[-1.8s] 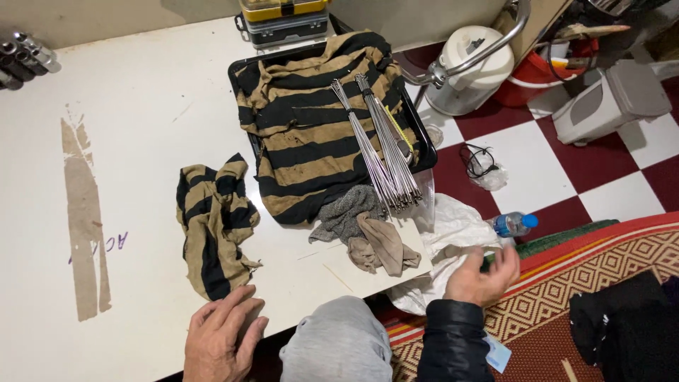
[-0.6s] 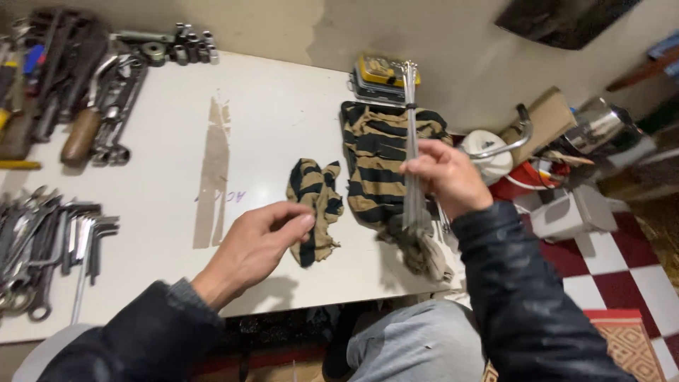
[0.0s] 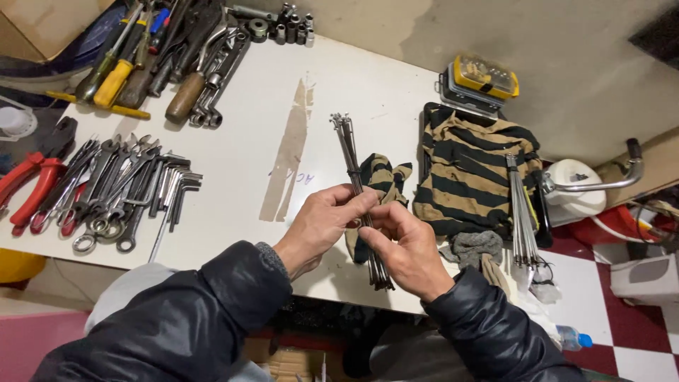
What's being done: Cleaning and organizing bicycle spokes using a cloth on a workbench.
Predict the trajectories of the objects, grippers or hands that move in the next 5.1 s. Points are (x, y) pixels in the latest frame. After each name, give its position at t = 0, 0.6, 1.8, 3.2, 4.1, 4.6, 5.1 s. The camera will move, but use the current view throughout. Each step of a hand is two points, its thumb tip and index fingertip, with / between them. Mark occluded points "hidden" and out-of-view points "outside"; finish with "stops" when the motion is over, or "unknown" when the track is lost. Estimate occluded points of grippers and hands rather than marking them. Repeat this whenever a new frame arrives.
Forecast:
bundle of metal bicycle spokes: (361, 202) (348, 228) (346, 230) (332, 209) (306, 210) (305, 201) (314, 205)
black rubber band: (353, 172) (370, 184) (372, 187) (361, 188) (362, 199) (356, 190) (355, 189)
left hand: (373, 192)/(375, 193) (359, 194)/(367, 186) (361, 208)/(362, 195) (357, 194)/(365, 196) (355, 205)/(346, 204) (345, 192)/(340, 201) (346, 192)/(346, 199)
right hand: (362, 232)/(363, 216) (378, 198)/(377, 186) (397, 174)/(394, 176) (381, 197)/(374, 195) (384, 193)/(381, 191) (408, 185)/(406, 182) (411, 179)/(414, 176)

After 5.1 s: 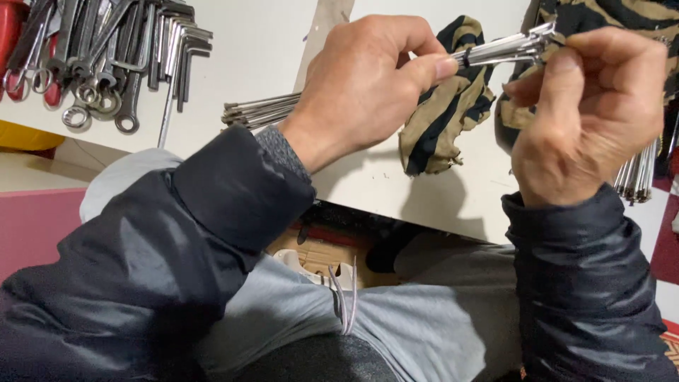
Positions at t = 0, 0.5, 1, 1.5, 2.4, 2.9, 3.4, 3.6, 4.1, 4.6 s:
bundle of metal bicycle spokes: (393, 77) (379, 77) (375, 78) (386, 85) (396, 90) (391, 100) (385, 95) stops
black rubber band: (466, 57) (458, 61) (467, 66) (446, 57) (453, 60) (449, 76) (452, 71) (450, 68) stops
left hand: (445, 62)/(438, 76) (432, 61)/(428, 79) (441, 61)/(430, 73) (425, 65)/(425, 81) (436, 68)/(441, 81) (425, 95)/(430, 94) (424, 89)/(429, 89) (422, 88)/(439, 67) (418, 88)/(441, 58) (415, 88)/(441, 58)
right hand: (569, 49)/(582, 45) (560, 48)/(573, 42) (562, 42)/(570, 32) (494, 87)/(496, 67) (459, 86)/(461, 81) (453, 89)/(457, 86) (465, 84)/(465, 82) (454, 85)/(462, 82) (453, 84)/(456, 88) (451, 83)/(459, 80)

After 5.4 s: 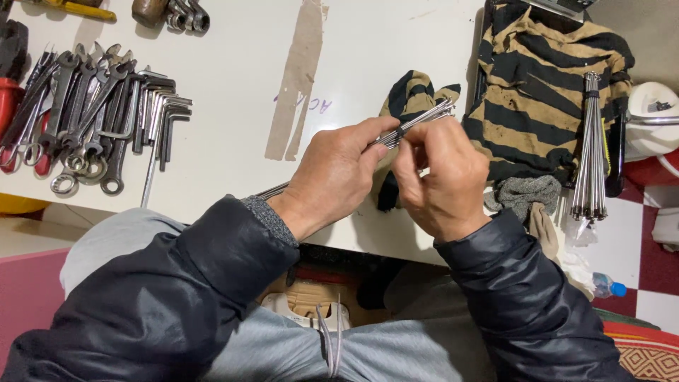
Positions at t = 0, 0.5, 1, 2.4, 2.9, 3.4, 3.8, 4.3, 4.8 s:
bundle of metal bicycle spokes: (350, 156) (353, 157) (348, 151) (330, 140) (313, 133) (324, 141) (337, 135) (334, 134) (338, 145)
black rubber band: (400, 133) (399, 132) (394, 125) (402, 128) (387, 126) (396, 132) (402, 118) (383, 104) (398, 123)
left hand: (381, 147)/(397, 126) (380, 143)/(393, 123) (377, 132)/(392, 111) (376, 128)/(395, 128) (364, 125)/(381, 125) (372, 137)/(387, 135) (371, 123)/(391, 118) (360, 114)/(382, 94) (377, 130)/(399, 110)
right hand: (408, 135)/(405, 139) (411, 133)/(401, 122) (405, 132)/(398, 131) (469, 119)/(471, 112) (458, 111)/(460, 106) (467, 105)/(470, 104) (433, 130)/(433, 128) (410, 136)/(418, 121) (394, 137)/(397, 141)

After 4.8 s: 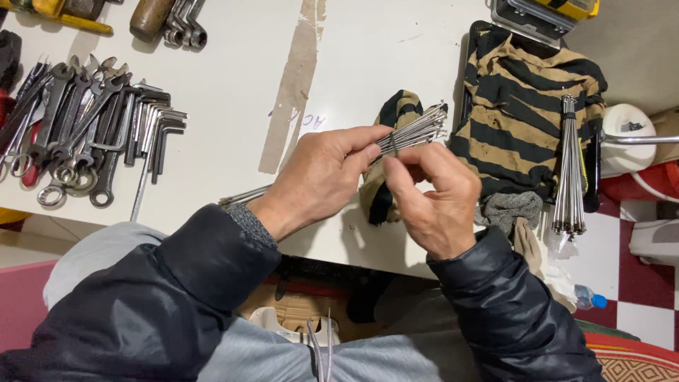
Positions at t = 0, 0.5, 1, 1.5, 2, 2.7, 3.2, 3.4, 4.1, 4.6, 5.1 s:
bundle of metal bicycle spokes: (334, 161) (310, 155) (349, 175) (333, 143) (331, 142) (336, 137) (337, 143) (357, 153) (331, 145) (262, 130) (238, 115)
black rubber band: (393, 142) (434, 131) (461, 136) (508, 168) (477, 211) (473, 207) stops
small black and tan striped rag: (395, 157) (395, 157) (395, 157) (395, 157) (395, 157) (395, 157) (395, 157) (395, 157) (395, 157) (417, 145) (406, 139)
left hand: (373, 148)/(393, 129) (359, 147)/(385, 134) (384, 173)/(411, 162) (360, 87)/(379, 85) (358, 89)/(377, 86) (355, 74)/(378, 86) (382, 123)/(375, 159) (396, 156)/(385, 176) (343, 133)/(345, 151) (268, 122)/(260, 128) (238, 115)/(229, 114)
right hand: (388, 155)/(392, 158) (453, 136)/(450, 148) (482, 130)/(478, 138) (514, 169)/(514, 180) (490, 195)/(491, 205) (425, 210)/(421, 181) (338, 199)/(339, 198) (340, 208)/(345, 198) (320, 195)/(326, 201) (392, 165)/(408, 147) (413, 139)/(417, 140)

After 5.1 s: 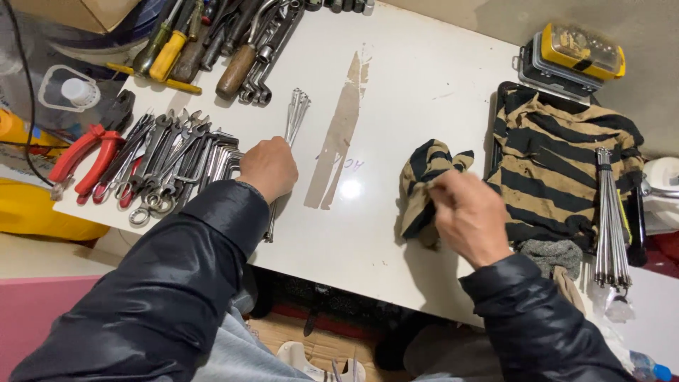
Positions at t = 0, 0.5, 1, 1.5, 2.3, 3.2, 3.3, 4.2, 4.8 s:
small black and tan striped rag: (430, 189) (385, 208) (392, 195) (382, 212) (417, 203) (434, 191) (471, 170) (499, 165) (471, 168)
single metal bicycle spoke: hidden hidden hidden hidden (448, 164) (449, 167) (437, 190) (440, 188) (434, 175)
left hand: (285, 165)/(277, 164) (289, 186)/(265, 173) (275, 185)/(260, 182) (282, 188)/(278, 199) (400, 208)/(407, 207) (407, 200)/(415, 204) (405, 209)/(414, 213) (399, 206)/(412, 209) (386, 200)/(396, 200)
right hand: (433, 190)/(436, 191) (388, 227)/(397, 210) (412, 200)/(415, 195) (398, 215)/(401, 190) (426, 204)/(429, 181) (449, 185)/(461, 165) (490, 170)/(501, 151) (508, 154)/(521, 153) (477, 172)/(477, 152)

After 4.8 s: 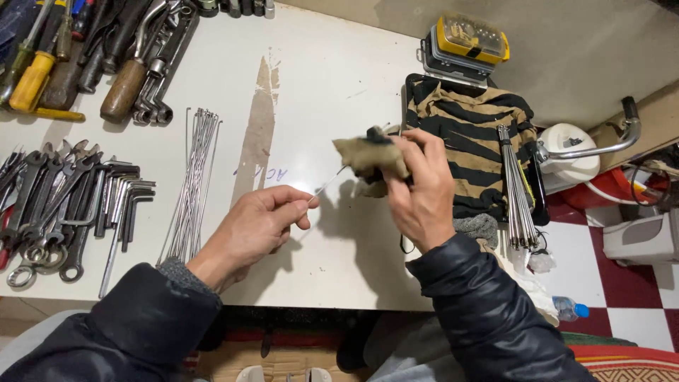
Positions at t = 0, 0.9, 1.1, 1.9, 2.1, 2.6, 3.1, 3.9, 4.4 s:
small black and tan striped rag: (373, 161) (354, 187) (357, 198) (333, 212) (343, 201) (393, 173) (377, 181) (378, 187) (395, 180)
single metal bicycle spoke: (345, 172) (349, 189) (347, 194) (343, 191) (340, 191) (331, 183) (342, 190) (355, 201) (350, 189)
left hand: (301, 207)/(314, 204) (305, 211)/(318, 217) (303, 217)/(316, 226) (300, 218)/(314, 227) (296, 218)/(310, 226) (284, 212)/(296, 218) (288, 217)/(302, 225) (313, 233)/(321, 236) (315, 228)/(321, 230)
right hand: (385, 162)/(380, 143) (358, 175)/(337, 166) (352, 182)/(343, 176) (330, 210)/(314, 191) (359, 181)/(342, 176) (418, 159)/(411, 134) (395, 167)/(389, 150) (394, 183)/(394, 175) (413, 157)/(406, 155)

